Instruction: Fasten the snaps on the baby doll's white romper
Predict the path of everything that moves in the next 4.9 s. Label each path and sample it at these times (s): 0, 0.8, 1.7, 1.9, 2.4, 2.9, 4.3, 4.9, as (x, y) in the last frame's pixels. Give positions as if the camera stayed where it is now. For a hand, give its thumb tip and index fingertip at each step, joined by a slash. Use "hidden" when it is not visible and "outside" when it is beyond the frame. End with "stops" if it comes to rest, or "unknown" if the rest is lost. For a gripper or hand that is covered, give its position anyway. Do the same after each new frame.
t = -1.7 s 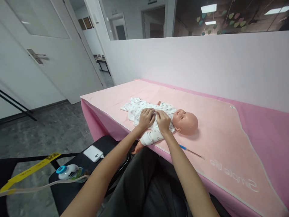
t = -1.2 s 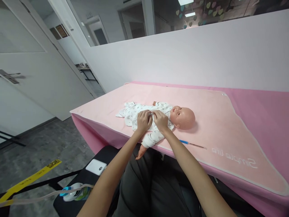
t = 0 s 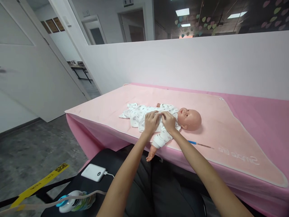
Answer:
left hand: (158, 117)/(160, 115) (146, 117)/(149, 117) (151, 119)/(153, 117) (150, 119)/(151, 115) (150, 119)/(151, 114) (141, 120)/(141, 115) (142, 114)/(144, 115) (139, 116)/(143, 113)
right hand: (163, 115)/(160, 115) (153, 119)/(151, 118) (154, 116)/(153, 117) (154, 116)/(153, 117) (154, 116)/(153, 116) (155, 116)/(153, 114) (152, 118)/(153, 118) (155, 115)/(154, 116)

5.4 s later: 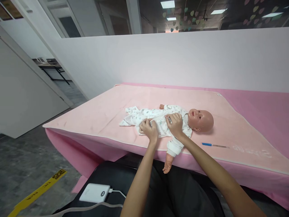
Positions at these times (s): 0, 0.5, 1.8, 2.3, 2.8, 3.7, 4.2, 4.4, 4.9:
glass thermometer with blue cap: (215, 145) (215, 145) (223, 136) (222, 140) (188, 95) (231, 70) (219, 60) (204, 81) (204, 127)
right hand: (166, 117)/(166, 118) (172, 117)/(169, 118) (222, 133)/(222, 134) (218, 142)/(218, 148) (181, 86)/(180, 92) (200, 74)/(195, 83) (186, 77)/(185, 84) (184, 86)/(186, 90) (190, 125)/(194, 131)

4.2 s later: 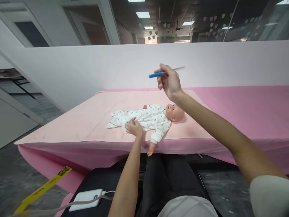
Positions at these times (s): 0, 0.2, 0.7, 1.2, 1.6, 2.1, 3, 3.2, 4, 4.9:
glass thermometer with blue cap: (167, 72) (162, 84) (169, 115) (178, 125) (183, 126) stops
left hand: (135, 123)/(137, 119) (135, 123)/(136, 119) (136, 124)/(135, 119) (160, 113)/(162, 111) (160, 116)/(161, 115) (157, 115)/(158, 115) (158, 115)/(159, 114) (158, 115)/(160, 114) (158, 114)/(159, 114) (158, 114)/(157, 115)
right hand: (151, 83)/(151, 87) (152, 88)/(152, 91) (160, 115)/(164, 119) (181, 120)/(183, 122) (189, 123)/(187, 123) (159, 115)/(156, 112) (161, 115)/(159, 114) stops

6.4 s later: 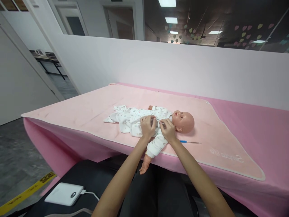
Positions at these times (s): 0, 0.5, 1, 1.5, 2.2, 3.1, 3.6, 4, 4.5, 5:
left hand: (155, 119)/(156, 119) (156, 120)/(157, 119) (156, 120)/(156, 118) (156, 119)/(155, 116) (156, 119)/(154, 116) (149, 121)/(149, 119) (143, 123)/(146, 123) (144, 121)/(146, 120) (146, 121)/(147, 120) (146, 122)/(147, 121)

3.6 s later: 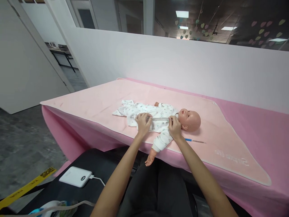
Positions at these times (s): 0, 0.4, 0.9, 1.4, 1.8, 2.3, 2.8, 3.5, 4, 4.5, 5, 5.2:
glass thermometer with blue cap: (195, 141) (195, 141) (195, 141) (195, 141) (195, 141) (195, 141) (194, 140) (177, 107) (173, 106) hidden hidden hidden
left hand: (149, 119)/(152, 119) (150, 116)/(152, 116) (152, 117)/(154, 116) (152, 118)/(153, 117) (151, 117)/(150, 115) (148, 117)/(152, 113) (168, 116)/(168, 117) (168, 96)/(170, 96) (159, 102)/(169, 99) (152, 116)/(154, 117) (169, 105)/(165, 107) (167, 105)/(162, 109)
right hand: (171, 119)/(168, 120) (170, 119)/(168, 120) (171, 119)/(168, 120) (171, 119)/(168, 120) (171, 119)/(168, 120) (175, 120)/(171, 117) (203, 141)/(199, 138) (182, 110)/(180, 113) (171, 106)/(173, 107) (180, 119)/(175, 121) (189, 110)/(186, 112) (194, 110)/(188, 112)

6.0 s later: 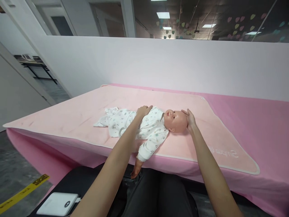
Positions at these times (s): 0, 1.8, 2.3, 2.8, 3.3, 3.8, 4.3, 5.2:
right hand: (186, 108)/(179, 111) (187, 111)/(184, 112) (182, 110)/(179, 115) (199, 108)/(196, 105) (182, 111)/(180, 113) (181, 110)/(177, 112) (201, 109)/(193, 106) (188, 108)/(183, 108)

